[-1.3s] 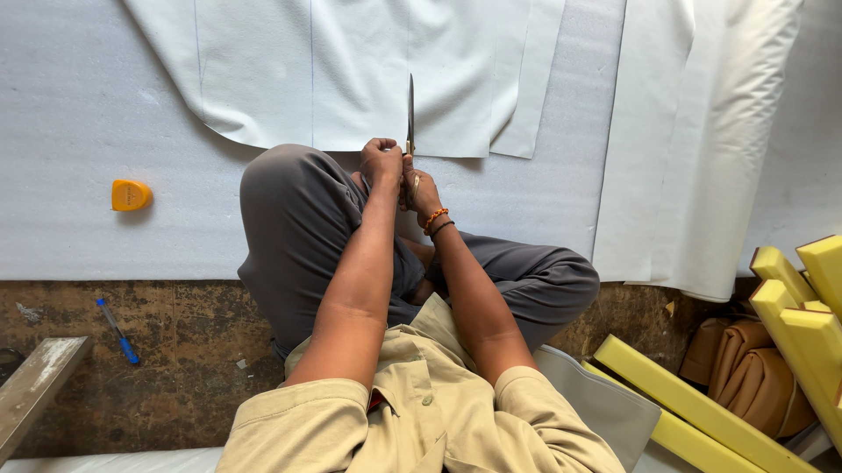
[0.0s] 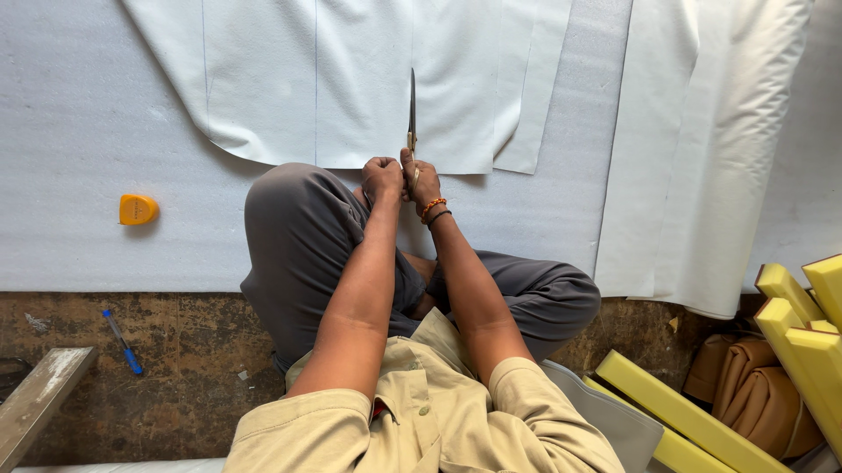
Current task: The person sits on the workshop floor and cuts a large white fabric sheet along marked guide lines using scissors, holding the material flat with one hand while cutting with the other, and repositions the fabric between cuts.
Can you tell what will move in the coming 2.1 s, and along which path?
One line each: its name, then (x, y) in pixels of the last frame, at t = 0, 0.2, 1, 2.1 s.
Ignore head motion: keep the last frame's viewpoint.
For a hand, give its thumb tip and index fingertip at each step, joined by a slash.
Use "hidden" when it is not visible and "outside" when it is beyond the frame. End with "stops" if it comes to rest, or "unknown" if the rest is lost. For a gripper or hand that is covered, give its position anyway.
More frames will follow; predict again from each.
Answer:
scissors with brass handles: (412, 131) (412, 131) (414, 100) (416, 69)
white fabric sheet with guide lines: (359, 87) (359, 87) (358, 82) (359, 69)
right hand: (401, 139)/(402, 172) (402, 137)/(402, 170) (404, 106)/(405, 144) (405, 69)/(406, 111)

